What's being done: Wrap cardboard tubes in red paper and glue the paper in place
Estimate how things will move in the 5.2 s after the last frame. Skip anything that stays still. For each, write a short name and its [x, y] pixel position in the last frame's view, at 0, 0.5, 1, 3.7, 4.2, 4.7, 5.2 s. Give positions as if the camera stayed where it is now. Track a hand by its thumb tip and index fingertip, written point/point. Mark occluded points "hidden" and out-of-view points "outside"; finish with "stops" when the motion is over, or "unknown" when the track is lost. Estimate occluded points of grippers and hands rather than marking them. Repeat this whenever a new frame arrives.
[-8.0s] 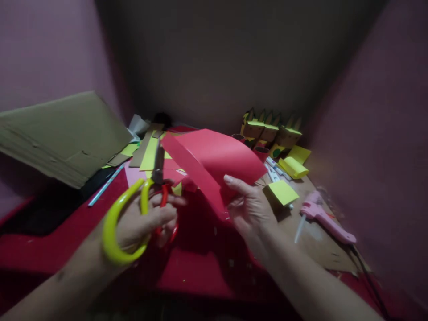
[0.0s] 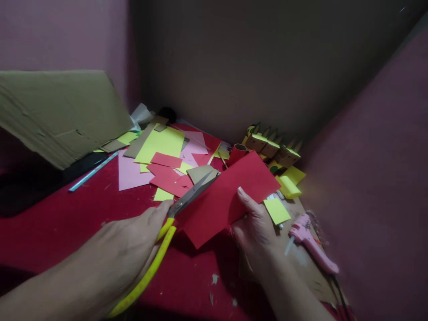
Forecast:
scissors with red and yellow handles: hidden hidden [153, 178] [144, 172] stops
red paper sheet: [224, 198] [222, 202] [250, 195] [216, 215] stops
brown cardboard tube: hidden hidden [222, 183] [217, 204] [211, 238] stops
right hand: [238, 187]/[243, 177] [235, 189]/[238, 179] [254, 181]/[259, 174] outside [241, 259]/[236, 267] [228, 266]/[227, 283] [235, 251]/[231, 258]

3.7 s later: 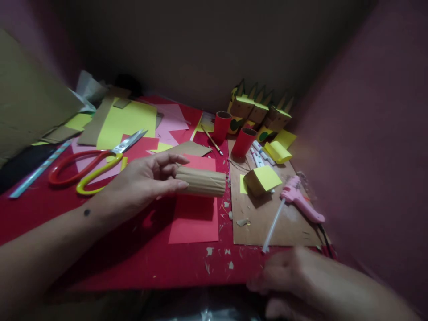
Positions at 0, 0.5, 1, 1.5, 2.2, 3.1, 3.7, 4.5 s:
red paper sheet: [195, 203] [195, 203] [195, 203] [196, 192] [197, 190] [206, 186] [197, 221] [189, 249]
brown cardboard tube: [200, 182] [199, 217] [198, 217] [199, 216] [196, 210] [192, 210] [202, 209] [189, 240]
left hand: [189, 184]/[189, 167] [181, 226]/[182, 204] [180, 227]/[184, 200] [184, 242]/[193, 207] [186, 222]/[186, 197] [177, 211]/[166, 184] [172, 229]/[176, 242] [177, 217]/[213, 197]
right hand: [261, 293]/[258, 307] [231, 232]/[226, 240] [219, 239]/[221, 252] [225, 225]/[222, 231] [212, 221]/[215, 221] [222, 223]/[218, 229] [217, 227]/[225, 229] [216, 242]/[223, 247]

